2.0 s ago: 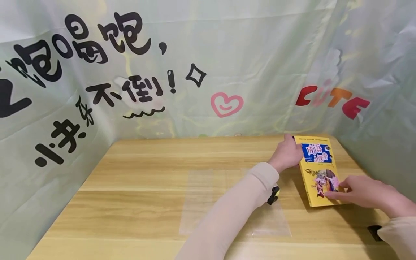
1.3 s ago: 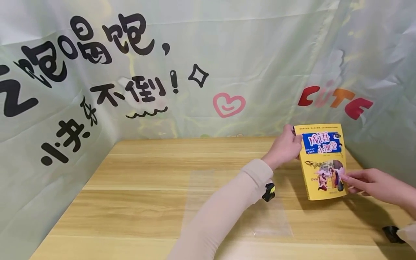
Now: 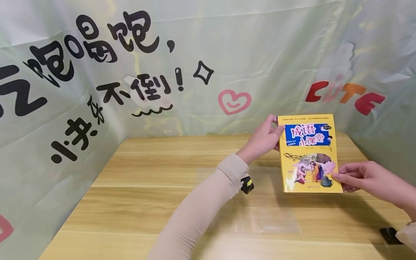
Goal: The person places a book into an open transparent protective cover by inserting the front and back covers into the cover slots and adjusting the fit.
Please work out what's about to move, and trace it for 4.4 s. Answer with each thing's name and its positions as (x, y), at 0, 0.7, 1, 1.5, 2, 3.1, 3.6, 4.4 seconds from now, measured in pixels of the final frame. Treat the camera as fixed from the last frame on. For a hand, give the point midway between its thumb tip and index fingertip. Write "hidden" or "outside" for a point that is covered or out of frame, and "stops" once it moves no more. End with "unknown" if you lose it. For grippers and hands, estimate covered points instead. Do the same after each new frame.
yellow paperback book: (309, 153) (294, 164) (287, 169) (275, 179) (269, 189) (268, 198) (268, 199) (268, 196)
left hand: (289, 125) (271, 132) (263, 138) (251, 149) (246, 160) (244, 175) (242, 176) (243, 172)
right hand: (340, 179) (331, 194) (323, 199) (312, 207) (304, 215) (296, 219) (302, 217) (302, 213)

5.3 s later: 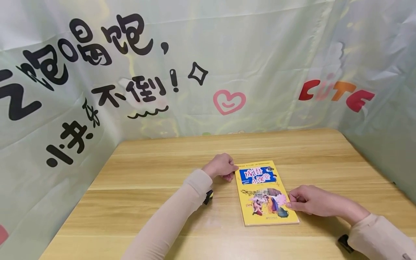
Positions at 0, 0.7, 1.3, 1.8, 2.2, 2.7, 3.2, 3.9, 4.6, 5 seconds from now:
left hand: (239, 171) (240, 169) (218, 185) (213, 199) (216, 204) (221, 205) (220, 205) (225, 193) (225, 191) (224, 184)
right hand: (296, 209) (299, 203) (291, 188) (290, 185) (289, 185) (287, 184) (284, 181) (274, 174) (255, 170) (251, 172)

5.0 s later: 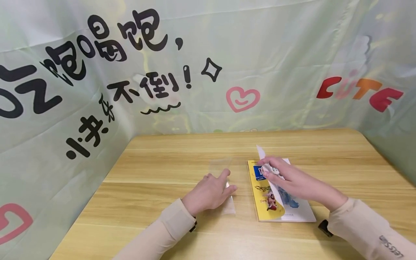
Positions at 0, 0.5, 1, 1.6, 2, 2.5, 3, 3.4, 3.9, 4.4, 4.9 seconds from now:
yellow paperback book: (277, 189) (277, 190) (277, 189) (275, 189) (273, 189) (271, 188) (270, 188) (269, 188) stops
transparent plastic book cover: (246, 190) (245, 190) (244, 189) (242, 189) (240, 189) (237, 189) (235, 188) (234, 188) (232, 188) (230, 188) (228, 188)
left hand: (236, 182) (232, 182) (230, 180) (227, 188) stops
right hand: (264, 170) (259, 176) (258, 178) (255, 181) (252, 181) (248, 184) (247, 184) (246, 184) (244, 184) (242, 184) (239, 183)

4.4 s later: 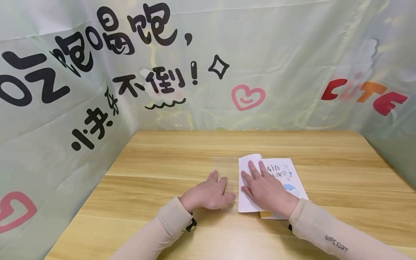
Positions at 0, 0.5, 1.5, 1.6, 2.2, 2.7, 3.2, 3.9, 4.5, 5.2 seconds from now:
yellow paperback book: (272, 186) (271, 186) (263, 186) (263, 185) (262, 186) (262, 186) (262, 186) (260, 186) (258, 186) (252, 185)
transparent plastic book cover: (234, 186) (232, 185) (224, 185) (224, 185) (221, 186) (220, 187) (220, 187) (218, 187) hidden hidden
right hand: (246, 182) (244, 181) (249, 173) (252, 175) (259, 181) (257, 183) (254, 183) (252, 185) (250, 188) (244, 188)

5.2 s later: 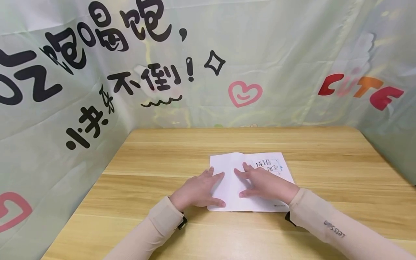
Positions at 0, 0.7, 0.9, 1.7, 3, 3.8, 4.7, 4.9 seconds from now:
right hand: (241, 185) (245, 187) (243, 186) (243, 187) (274, 160) stops

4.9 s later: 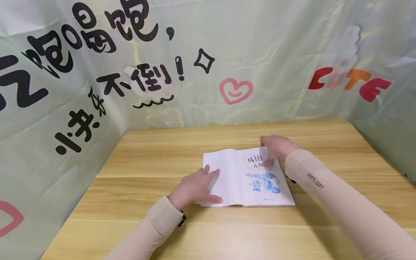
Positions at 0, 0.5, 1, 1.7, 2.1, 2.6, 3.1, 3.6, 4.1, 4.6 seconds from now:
yellow paperback book: (244, 177) (244, 177) (244, 177) (245, 175) (248, 173) (249, 172) (247, 170) (241, 170) (234, 170) (229, 171)
right hand: (267, 157) (267, 157) (268, 158) (272, 144) (280, 149) (276, 145) (266, 143) (251, 143) (242, 146) (236, 150)

